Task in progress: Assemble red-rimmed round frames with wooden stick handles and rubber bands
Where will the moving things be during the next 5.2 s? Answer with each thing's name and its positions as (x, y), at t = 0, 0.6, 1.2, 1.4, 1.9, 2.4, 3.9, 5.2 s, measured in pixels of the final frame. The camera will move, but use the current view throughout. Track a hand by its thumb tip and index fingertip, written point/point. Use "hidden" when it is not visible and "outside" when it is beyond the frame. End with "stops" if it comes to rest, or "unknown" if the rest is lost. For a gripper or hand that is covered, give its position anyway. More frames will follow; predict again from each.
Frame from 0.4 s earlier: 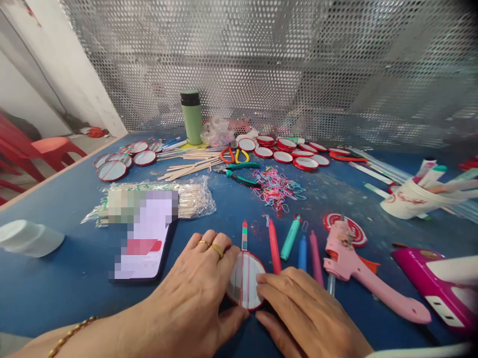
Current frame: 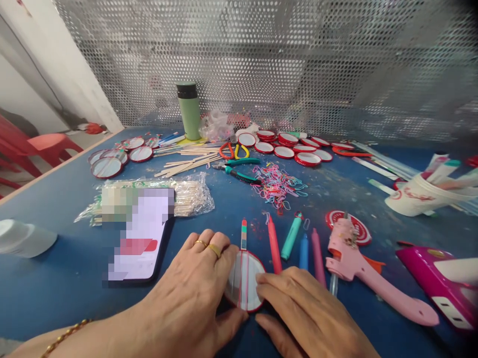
red-handled hook tool: (273, 245) (273, 245) (273, 245) (273, 245) (273, 245) (290, 234) (303, 241) (303, 241)
teal-handled hook tool: (291, 237) (291, 237) (291, 237) (291, 237) (291, 237) (297, 226) (311, 237) (311, 237)
blue-handled hook tool: (304, 253) (304, 253) (304, 253) (304, 253) (304, 253) (311, 232) (325, 256) (325, 256)
mauve-handled hook tool: (317, 258) (317, 258) (317, 258) (317, 258) (317, 258) (322, 237) (333, 255) hidden
right hand: (275, 311)/(256, 290) (277, 309)/(257, 292) (278, 308)/(257, 290) (274, 305)/(257, 290) (274, 308)/(259, 298) (277, 267)/(268, 249) (284, 289)/(270, 270) (275, 306)/(258, 296)

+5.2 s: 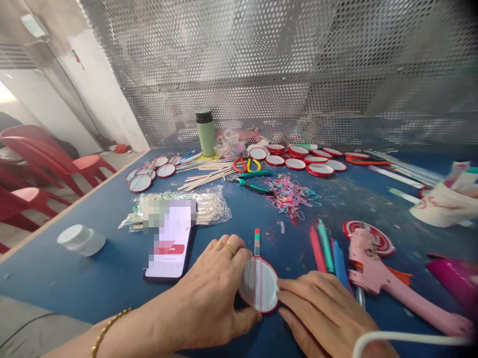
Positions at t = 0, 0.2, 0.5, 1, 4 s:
left hand: (253, 306)/(254, 273) (252, 305)/(254, 273) (251, 302)/(253, 274) (252, 302)/(255, 272) (280, 316)/(260, 245)

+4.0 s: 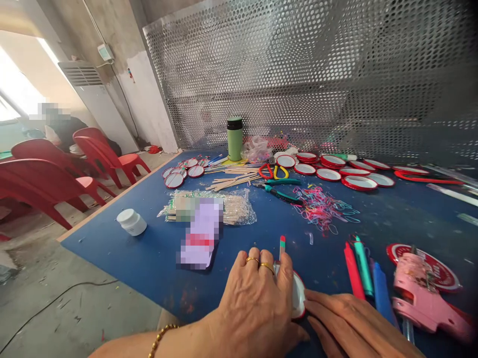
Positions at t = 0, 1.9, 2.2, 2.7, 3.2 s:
red-rimmed round lid with wooden stick: (291, 294) (325, 303) (304, 282) (300, 289) (292, 290)
left hand: (307, 331)/(287, 254) (318, 351)/(295, 255) (307, 324)/(271, 249) (315, 312)/(287, 253) (296, 296)/(283, 267)

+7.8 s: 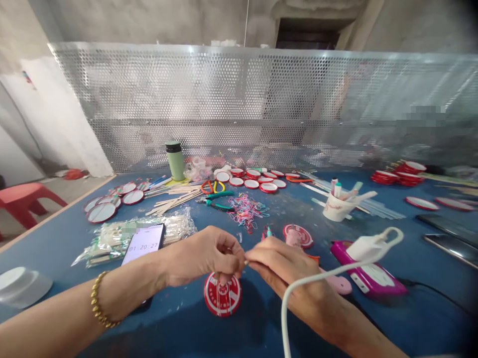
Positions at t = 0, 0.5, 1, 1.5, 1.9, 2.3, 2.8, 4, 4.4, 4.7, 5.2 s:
pink hot glue gun: (317, 271) (317, 271) (317, 271) (296, 256) (285, 243) (268, 229) (253, 229) (248, 231) stops
short thin wooden stick: (246, 262) (254, 257) (217, 248) (212, 247) (214, 251) (214, 247) stops
left hand: (240, 271)/(241, 272) (259, 270)/(253, 281) (213, 256)/(219, 258) (203, 248)/(211, 250) (208, 250)/(212, 259) (215, 246)/(216, 255) (209, 239)/(207, 250) (208, 242)/(203, 252) stops
right hand: (257, 266)/(243, 259) (262, 257)/(257, 260) (308, 267)/(295, 249) (315, 265)/(305, 261) (296, 255)/(290, 235) (269, 240)/(271, 246) (258, 239)/(267, 260) (256, 243)/(255, 254) (255, 243)/(266, 265) (255, 243)/(256, 257) (255, 242)/(269, 265)

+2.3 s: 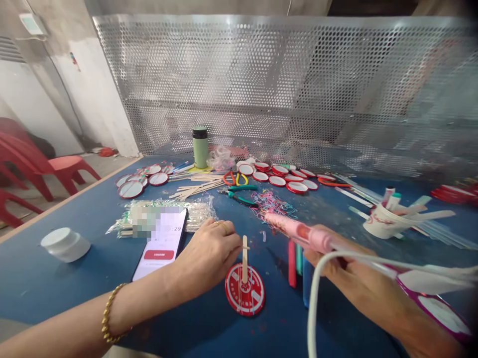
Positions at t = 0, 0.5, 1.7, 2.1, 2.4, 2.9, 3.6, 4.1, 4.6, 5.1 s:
pink hot glue gun: (317, 240) (296, 236) (291, 238) (290, 238) (291, 238) (290, 237) (291, 238) (292, 239) (296, 239) (309, 237)
short thin wooden stick: (238, 243) (237, 238) (238, 239) (238, 239) (238, 240) (238, 239) (238, 240) (238, 239) (240, 234) (242, 236)
left hand: (241, 243)/(239, 252) (233, 234)/(229, 245) (231, 236)/(225, 246) (232, 236)/(225, 245) (232, 237)/(225, 246) (233, 237)/(225, 246) (234, 236)/(226, 245) (232, 236)/(225, 245) (236, 229)/(229, 238) (236, 233)/(238, 241)
right hand: (307, 249)/(305, 255) (291, 245)/(297, 269) (287, 248)/(282, 259) (286, 248)/(294, 274) (286, 248)/(282, 262) (286, 246)/(298, 274) (287, 248)/(294, 274) (289, 250)/(292, 272) (290, 247)/(310, 280) (304, 243)/(318, 278)

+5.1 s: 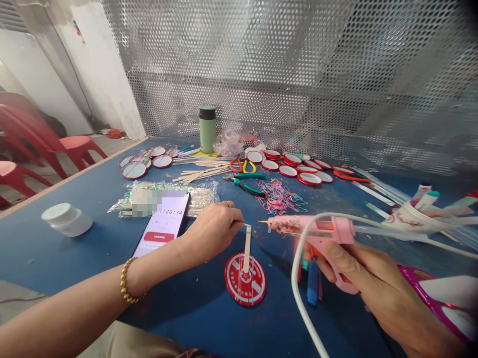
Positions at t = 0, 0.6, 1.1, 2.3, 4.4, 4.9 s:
pink hot glue gun: (326, 234) (337, 238) hidden (332, 237) (328, 238) (327, 238)
right hand: (320, 240)/(331, 278) (331, 246)/(331, 279) unknown

